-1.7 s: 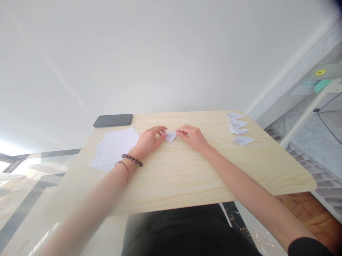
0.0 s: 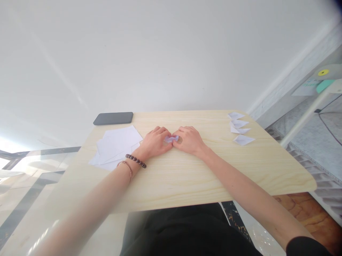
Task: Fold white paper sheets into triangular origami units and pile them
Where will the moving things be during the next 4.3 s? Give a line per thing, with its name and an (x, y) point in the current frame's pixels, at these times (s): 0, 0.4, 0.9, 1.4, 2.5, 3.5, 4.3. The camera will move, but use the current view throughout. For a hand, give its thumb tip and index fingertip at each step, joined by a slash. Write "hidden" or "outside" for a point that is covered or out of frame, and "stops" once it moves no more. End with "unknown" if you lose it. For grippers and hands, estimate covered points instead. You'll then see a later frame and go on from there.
folded white paper boat: (172, 139) (172, 136) (171, 133) (174, 134) (182, 134) (199, 138) (254, 147)
left hand: (172, 143)/(172, 139) (171, 140)/(172, 134) (165, 132)/(166, 131) (167, 132)/(167, 132) (173, 135)/(174, 135) (179, 143)/(180, 134) (183, 145)/(184, 136)
right hand: (175, 141)/(174, 138) (175, 138)/(174, 134) (179, 131)/(179, 132) (182, 130)/(180, 132) (189, 131)/(188, 133) (207, 134)/(207, 137) (263, 143)/(262, 143)

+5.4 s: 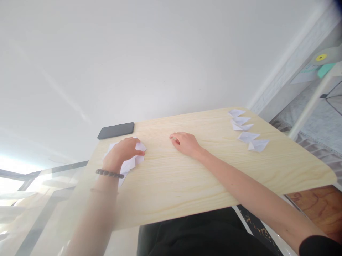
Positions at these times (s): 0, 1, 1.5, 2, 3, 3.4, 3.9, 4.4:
white paper sheet: (130, 161) (113, 153) (134, 150) (154, 132) (168, 135) (170, 139) (168, 138) (170, 142)
left hand: (142, 151)/(140, 145) (140, 149)/(142, 140) (131, 145)/(137, 140) (154, 131)/(151, 130) (164, 138)/(166, 135) (164, 136)/(166, 133) (162, 136)/(163, 131) (158, 131)/(164, 133)
right hand: (174, 140)/(170, 140) (175, 142)/(170, 141) (175, 142)/(170, 141) (171, 144)/(170, 133) (177, 137)/(174, 139) (176, 139)/(172, 136) (176, 136)/(171, 134) (181, 134)/(172, 135)

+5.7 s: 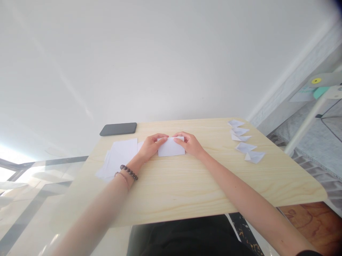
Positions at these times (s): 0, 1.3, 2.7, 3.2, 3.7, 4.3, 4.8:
white paper sheet: (171, 146) (171, 147) (172, 153) (172, 154) (172, 152) (172, 149) (172, 152)
left hand: (167, 138)/(168, 138) (167, 139)/(168, 138) (171, 142)/(170, 144) (172, 143)/(171, 145) (171, 142)/(170, 144) (169, 140)/(168, 142) (172, 142)/(172, 143)
right hand: (176, 140)/(174, 139) (176, 141)/(174, 139) (173, 142)/(173, 144) (176, 144)/(177, 147) (187, 146)/(188, 148) (179, 137)/(178, 143) (175, 142)/(174, 144)

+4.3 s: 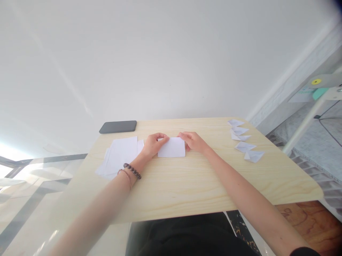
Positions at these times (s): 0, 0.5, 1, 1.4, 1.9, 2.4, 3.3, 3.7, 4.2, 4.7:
white paper sheet: (172, 147) (172, 150) (175, 151) (181, 150) (182, 150) (174, 152) (172, 150) (177, 149) (181, 145) (172, 153)
right hand: (179, 136)/(178, 141) (176, 141)/(174, 142) (177, 141)/(176, 143) (182, 140)/(181, 142) (184, 140)/(183, 142) (177, 142)/(174, 143) (179, 140)/(177, 144) (181, 138)/(181, 143) (186, 135)/(185, 140) (177, 142)/(176, 145)

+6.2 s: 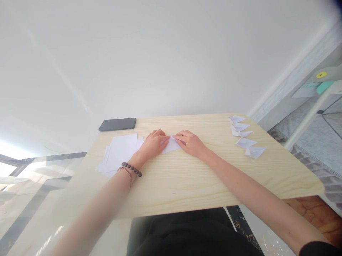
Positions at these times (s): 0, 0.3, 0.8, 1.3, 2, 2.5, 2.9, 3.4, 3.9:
right hand: (178, 141)/(172, 139) (179, 142)/(172, 141) (180, 142)/(173, 141) (181, 143)/(175, 143) (182, 140)/(180, 142) (178, 139)/(178, 140) (176, 140)/(175, 141) (182, 141)/(180, 143) (182, 142)/(182, 145)

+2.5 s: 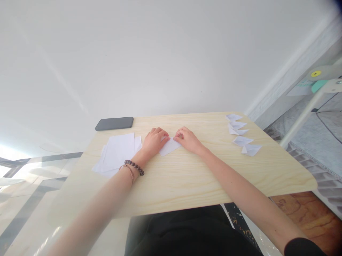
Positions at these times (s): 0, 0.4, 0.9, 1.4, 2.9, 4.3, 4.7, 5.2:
right hand: (175, 138)/(176, 139) (174, 139)/(173, 140) (179, 140)/(178, 142) (179, 141)/(179, 144) (179, 139)/(180, 145) (178, 142)/(181, 146) (181, 140)/(180, 145) (178, 138)/(180, 142)

